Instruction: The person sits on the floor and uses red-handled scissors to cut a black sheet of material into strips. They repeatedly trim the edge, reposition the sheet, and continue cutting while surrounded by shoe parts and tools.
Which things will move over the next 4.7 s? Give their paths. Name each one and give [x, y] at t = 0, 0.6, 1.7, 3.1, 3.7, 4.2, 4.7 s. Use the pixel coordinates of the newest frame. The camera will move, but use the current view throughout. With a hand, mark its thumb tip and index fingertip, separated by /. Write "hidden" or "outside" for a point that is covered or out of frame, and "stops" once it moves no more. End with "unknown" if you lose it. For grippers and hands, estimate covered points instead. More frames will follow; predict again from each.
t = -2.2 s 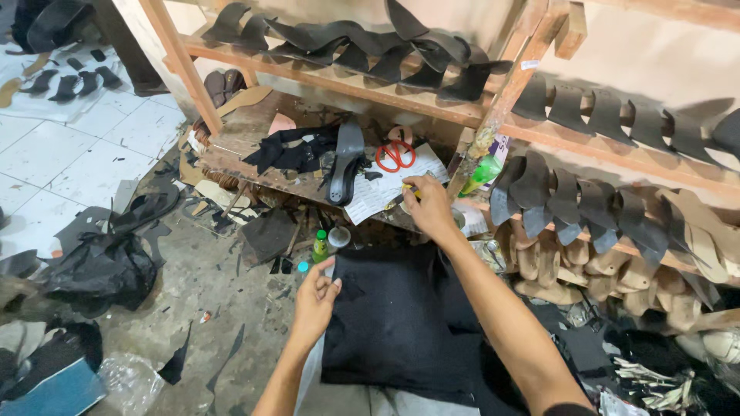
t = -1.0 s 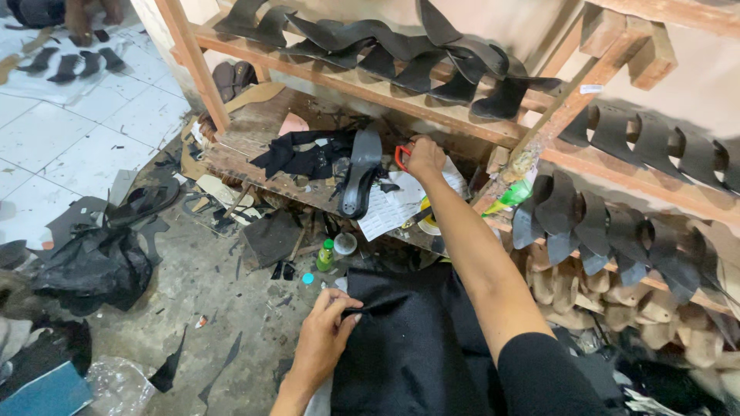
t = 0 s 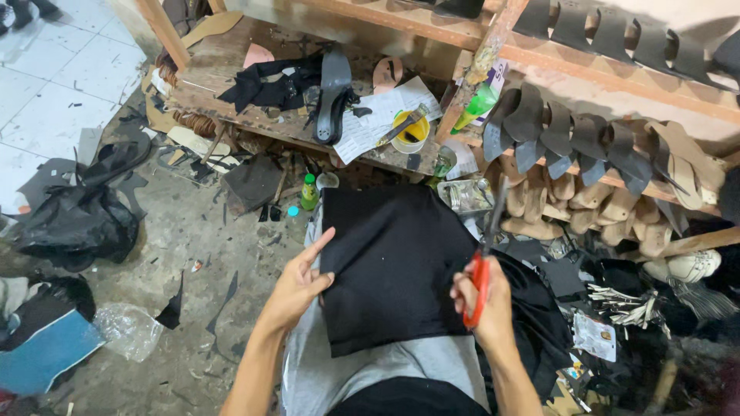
red-handled scissors: [481, 263] [516, 310] [565, 336] [419, 382] [422, 389] [409, 365] [404, 345]
black fabric sheet: [395, 268] [416, 249] [444, 266] stops
left hand: [333, 281]/[335, 232] [356, 219]/[360, 189] [393, 308]/[391, 277] [388, 327]/[374, 270] [385, 315]/[374, 272] [379, 316]/[371, 271] [383, 324]/[372, 276]
right hand: [456, 275]/[465, 269] [495, 278]/[496, 269] [533, 324]/[543, 320] [433, 368]/[412, 407] [429, 376]/[419, 415] [417, 358]/[405, 393] [408, 335]/[394, 371]

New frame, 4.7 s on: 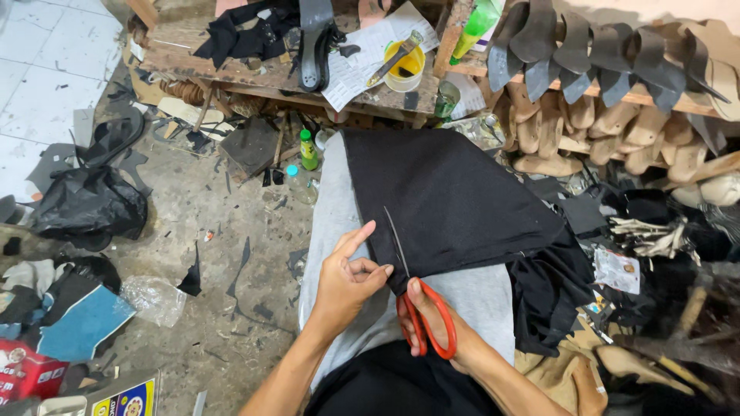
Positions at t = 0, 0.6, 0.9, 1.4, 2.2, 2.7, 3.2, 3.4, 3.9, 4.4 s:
red-handled scissors: [413, 289] [411, 283] [408, 280] [411, 248] [415, 271] [410, 266] [396, 234] [399, 239] [522, 244] [642, 279]
black fabric sheet: [445, 206] [449, 203] [446, 204] [453, 202] [445, 202] [443, 201] [444, 198] [442, 200] [429, 204] [453, 221]
left hand: [390, 272]/[375, 224] [384, 239]/[366, 190] [386, 247]/[364, 195] [380, 182]/[379, 127] [388, 233]/[366, 171] [381, 221]/[362, 167] [374, 210]/[351, 153] [374, 212]/[350, 156] [355, 164]/[347, 137] [371, 236]/[370, 196]
right hand: [417, 279]/[406, 316] [419, 276]/[410, 313] [414, 272]/[404, 309] [420, 239]/[411, 274] [419, 266]/[417, 304] [413, 257]/[412, 296] [401, 226]/[393, 263] [400, 231]/[396, 268] [504, 243]/[507, 252] [591, 279]/[613, 280]

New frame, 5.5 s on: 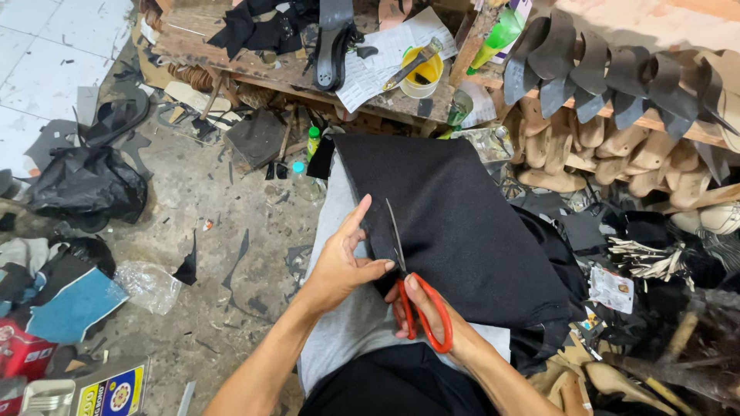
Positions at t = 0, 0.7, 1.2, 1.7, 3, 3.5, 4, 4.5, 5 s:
red-handled scissors: [408, 281] [404, 271] [402, 266] [388, 236] [383, 208] [537, 276] [570, 280] [651, 362] [431, 335]
black fabric sheet: [457, 237] [461, 236] [459, 233] [467, 233] [462, 230] [443, 229] [453, 234] [458, 250] [464, 251]
left hand: [386, 267]/[366, 198] [375, 231]/[356, 168] [371, 213]/[356, 158] [368, 209]/[348, 151] [359, 197]/[335, 146] [349, 180]/[343, 134] [355, 175]/[344, 124] [381, 276]/[367, 213] [378, 263]/[369, 194]
right hand: [412, 274]/[389, 302] [410, 267]/[401, 304] [405, 258]/[400, 295] [392, 228]/[386, 265] [385, 194]/[382, 242] [511, 274]/[514, 291] [529, 270]/[536, 268] [632, 349]/[623, 323] [444, 324]/[420, 370]

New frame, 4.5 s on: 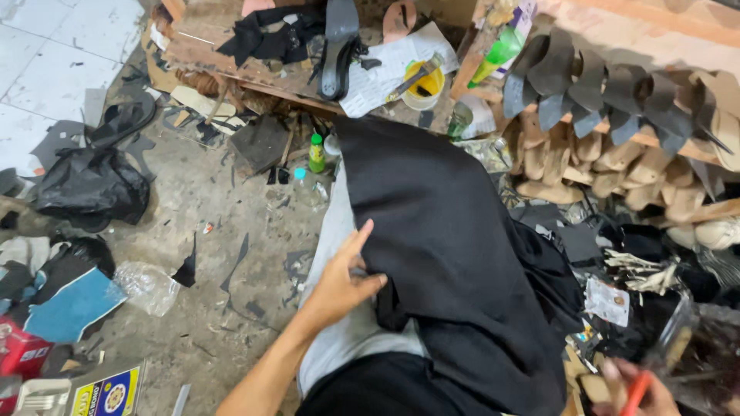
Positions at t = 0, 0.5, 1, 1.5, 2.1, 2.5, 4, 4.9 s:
red-handled scissors: [645, 376] [429, 344] [405, 298] [406, 287] [401, 276] [389, 252] [378, 217] [372, 195]
black fabric sheet: [457, 260] [463, 262] [458, 261] [461, 260] [460, 257] [455, 252] [459, 242] [461, 234]
left hand: [381, 283]/[368, 221] [378, 271]/[370, 203] [380, 274]/[365, 198] [376, 237]/[360, 174] [372, 216]/[363, 159] [372, 215]/[358, 151] [347, 163]/[336, 116] [344, 162]/[329, 110]
right hand: [626, 362]/[618, 336] [441, 333]/[417, 378] [410, 291]/[394, 324] [409, 279]/[401, 318] [402, 265]/[397, 305] [391, 243]/[387, 285] [378, 206]/[378, 248] [371, 187]/[371, 227]

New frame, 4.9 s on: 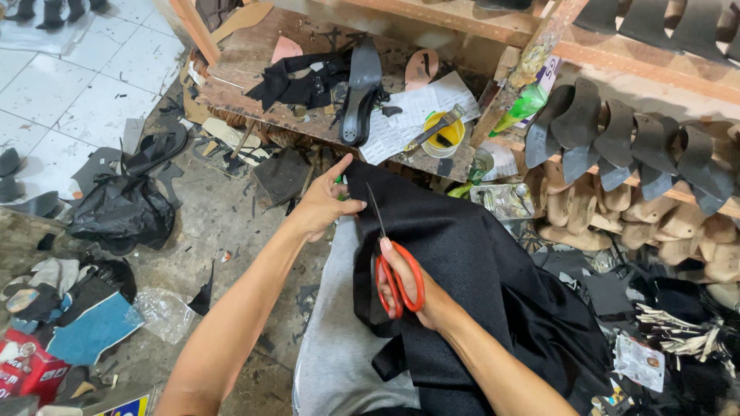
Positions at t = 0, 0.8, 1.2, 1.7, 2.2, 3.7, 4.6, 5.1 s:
red-handled scissors: [388, 248] [383, 250] [383, 260] [381, 264] [369, 245] [360, 239] [348, 230] [386, 241]
black fabric sheet: [480, 289] [477, 292] [470, 297] [469, 298] [464, 294] [460, 286] [459, 284] [469, 311]
black fabric strip: [363, 295] [361, 295] [364, 301] [366, 308] [365, 305] [366, 308] [365, 307] [349, 244]
left hand: [362, 209]/[350, 156] [354, 201]/[342, 153] [359, 243]/[336, 190] [344, 218]/[330, 183] [343, 225]/[326, 181] [326, 212]/[319, 190] [322, 212]/[315, 191] [262, 208]/[238, 161]
right hand: [387, 241]/[386, 281] [384, 244]/[386, 286] [382, 253]/[382, 297] [378, 258]/[385, 293] [367, 237]/[370, 281] [352, 226]/[362, 265] [341, 215]/[354, 252] [362, 271]/[376, 264]

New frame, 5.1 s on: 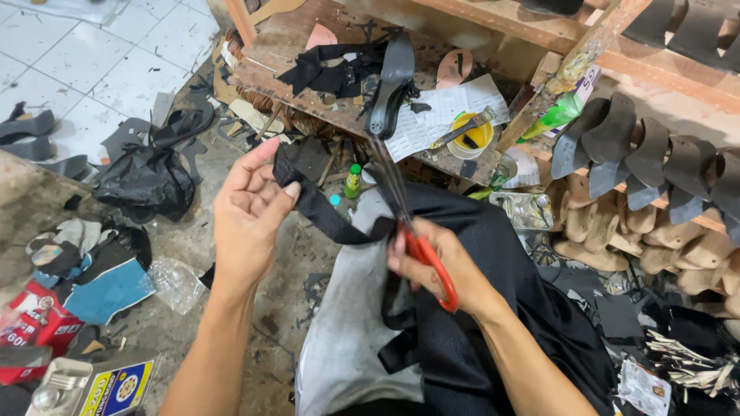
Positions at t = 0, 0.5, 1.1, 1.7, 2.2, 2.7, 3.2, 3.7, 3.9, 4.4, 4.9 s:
red-handled scissors: [412, 236] [401, 277] [579, 388] outside [532, 367] [498, 309] [498, 301] [473, 261] [452, 294] [441, 282] [447, 265]
black fabric sheet: [491, 289] [491, 289] [491, 289] [512, 333] [501, 354] [528, 366] [539, 363] [514, 354] [484, 325] [478, 326] [470, 332]
black fabric strip: [376, 235] [290, 300] [394, 305] stops
left hand: [294, 190]/[275, 142] [149, 201]/[74, 151] [346, 244]/[344, 218] [421, 149]/[427, 152] [393, 125]/[398, 125] [389, 149]/[417, 168] [430, 224]/[431, 210] [404, 173]/[405, 160] [373, 192]/[374, 181] [378, 198]/[376, 183] [387, 229]/[380, 197]
right hand: [385, 262]/[399, 258] [373, 297]/[392, 290] [549, 383]/[558, 389] outside/[517, 402] [494, 362]/[516, 359] [462, 328]/[500, 314] [462, 317]/[501, 309] [452, 273]/[474, 273] [445, 318]/[454, 305] [446, 302]/[458, 285] [448, 286]/[459, 267]

